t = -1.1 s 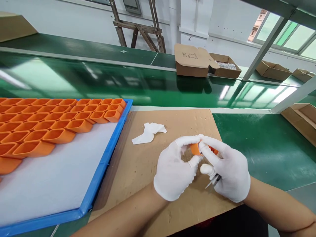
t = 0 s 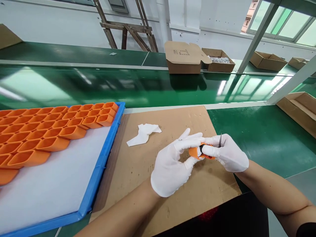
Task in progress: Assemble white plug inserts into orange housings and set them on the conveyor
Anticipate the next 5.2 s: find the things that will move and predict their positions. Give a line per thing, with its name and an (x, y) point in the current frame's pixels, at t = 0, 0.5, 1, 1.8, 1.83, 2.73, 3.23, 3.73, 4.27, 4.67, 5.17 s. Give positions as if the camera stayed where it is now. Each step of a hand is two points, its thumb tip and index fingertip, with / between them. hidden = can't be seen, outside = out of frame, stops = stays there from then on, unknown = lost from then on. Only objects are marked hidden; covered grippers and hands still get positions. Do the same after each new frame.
orange plastic housing: (195, 152) (194, 156) (195, 147) (192, 147) (192, 148) (192, 153) (187, 137) (185, 136) (184, 136) (187, 139) (188, 141)
white insert wired to orange plug cap: (203, 151) (205, 147) (207, 144) (204, 149) (204, 151) (199, 166) (195, 141) (193, 137) (191, 137) (193, 139) (194, 141)
metal tweezers: (220, 140) (209, 163) (214, 144) (216, 135) (216, 136) (218, 139) (220, 140) (223, 131) (202, 141) (196, 144) (196, 144)
left hand: (198, 153)/(202, 145) (204, 155)/(204, 140) (196, 147)/(200, 134) (200, 150)/(202, 138) (201, 151)/(203, 139) (204, 153)/(202, 130) (190, 140)/(189, 128) (189, 139)/(187, 126) (190, 139)/(188, 126) (189, 140)/(192, 133) (189, 141)/(195, 134)
right hand: (198, 149)/(197, 154) (194, 159)/(198, 155) (205, 141)/(205, 152) (199, 141)/(200, 150) (198, 143)/(200, 152) unknown

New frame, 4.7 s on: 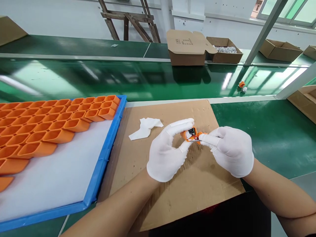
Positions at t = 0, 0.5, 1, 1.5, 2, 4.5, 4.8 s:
orange plastic housing: (189, 134) (190, 136) (191, 136) (188, 136) (189, 137) hidden (123, 87)
white insert wired to orange plug cap: (195, 135) (197, 137) (198, 137) (196, 135) (197, 135) hidden (130, 91)
metal tweezers: (198, 140) (199, 139) (199, 139) (200, 138) (199, 140) hidden (210, 118)
orange plastic housing: hidden hidden hidden hidden hidden (94, 164) (172, 146)
white insert wired to orange plug cap: (242, 86) (242, 86) (242, 86) (242, 86) (242, 86) hidden (195, 122)
left hand: (191, 135)/(194, 128) (191, 137)/(197, 130) (192, 137)/(195, 129) (189, 136)/(194, 129) (188, 136)/(195, 128) (119, 153)/(92, 170) (190, 131)/(190, 138)
right hand: (203, 139)/(202, 143) (206, 138)/(202, 139) (208, 136)/(203, 139) (206, 136)/(203, 137) (205, 138)/(201, 144) unknown

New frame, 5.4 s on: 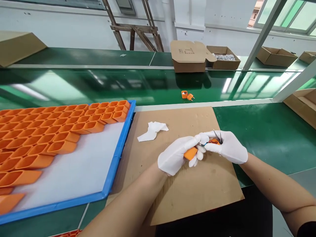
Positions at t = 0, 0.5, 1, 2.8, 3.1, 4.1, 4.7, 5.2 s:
metal tweezers: (218, 137) (213, 142) (222, 132) hidden (225, 155) (226, 146) (229, 140) (227, 151)
orange plastic housing: (191, 153) (190, 152) (189, 141) (195, 137) (196, 139) (194, 137) (191, 133) (196, 136)
white insert wired to orange plug cap: (208, 141) (205, 145) (210, 131) hidden (209, 138) (213, 134) stops
left hand: (203, 136)/(202, 150) (208, 141)/(197, 153) (196, 135)/(194, 129) (198, 137)/(203, 129) (200, 141)/(204, 132) (195, 140)/(202, 128) (195, 133)/(191, 125) (198, 135)/(199, 129)
right hand: (202, 146)/(200, 142) (198, 152)/(199, 148) (209, 138)/(210, 137) unknown

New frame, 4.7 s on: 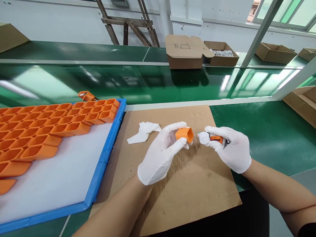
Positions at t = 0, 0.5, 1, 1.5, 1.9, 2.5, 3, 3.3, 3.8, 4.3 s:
metal tweezers: (226, 143) (223, 156) (232, 151) (224, 158) (220, 157) (204, 162) (227, 130) (218, 134) (210, 144) (218, 154)
orange plastic housing: (185, 136) (189, 139) (189, 139) (190, 141) (192, 142) (195, 141) (196, 139) (199, 147) (201, 146) (192, 143)
white insert wired to orange plug cap: (208, 138) (206, 143) (212, 139) (206, 144) (204, 144) (204, 144) (207, 143) (212, 155) (204, 159) (197, 150)
left hand: (188, 136)/(185, 126) (191, 138)/(193, 130) (191, 141)/(193, 130) (191, 142)/(194, 131) (195, 144)/(197, 134) (202, 144)/(198, 135) (199, 140)/(199, 132) (204, 152)/(205, 141) (204, 153)/(201, 137) (195, 150)/(197, 136)
right hand: (208, 139)/(203, 131) (208, 141)/(202, 135) (210, 138)/(209, 131) (208, 145)/(204, 132) (206, 142)/(201, 133) (212, 145)/(200, 138) (206, 133)/(208, 135) (202, 150)/(199, 140) (198, 153)/(201, 146) (202, 143)/(197, 145)

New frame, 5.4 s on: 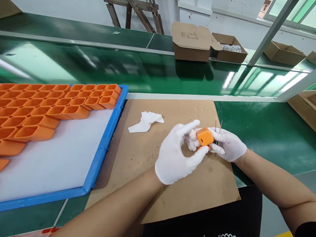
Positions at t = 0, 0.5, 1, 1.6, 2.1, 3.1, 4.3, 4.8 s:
metal tweezers: (218, 135) (221, 125) (222, 126) (224, 124) (222, 134) (230, 130) (207, 128) (206, 125)
orange plastic housing: (205, 137) (209, 132) (211, 135) (212, 131) (201, 130) (198, 136) (191, 131) (191, 133)
white insert wired to orange plug cap: (207, 148) (205, 144) (206, 148) (206, 144) (211, 130) (205, 144) (200, 135) (199, 138)
left hand: (202, 143)/(198, 122) (193, 137)/(204, 126) (201, 135)/(207, 129) (184, 113)/(197, 131) (199, 141)/(193, 114) (211, 143)/(206, 132) (201, 137)/(198, 127) (196, 141)/(199, 132)
right hand: (208, 130)/(201, 142) (211, 128)/(202, 139) (213, 129)/(204, 142) (215, 128)/(199, 134) (205, 132)/(202, 122) (207, 133)/(209, 133) (210, 130)/(201, 126) (212, 127)/(205, 127)

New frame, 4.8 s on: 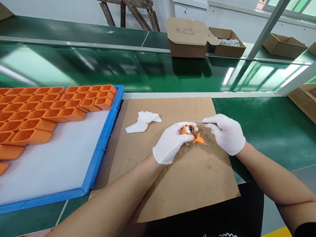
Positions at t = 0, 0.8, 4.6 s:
left hand: (193, 139)/(197, 130) (195, 138)/(198, 130) (204, 149)/(195, 127)
right hand: (210, 124)/(202, 125) (211, 124)/(203, 124) (208, 107)/(204, 108)

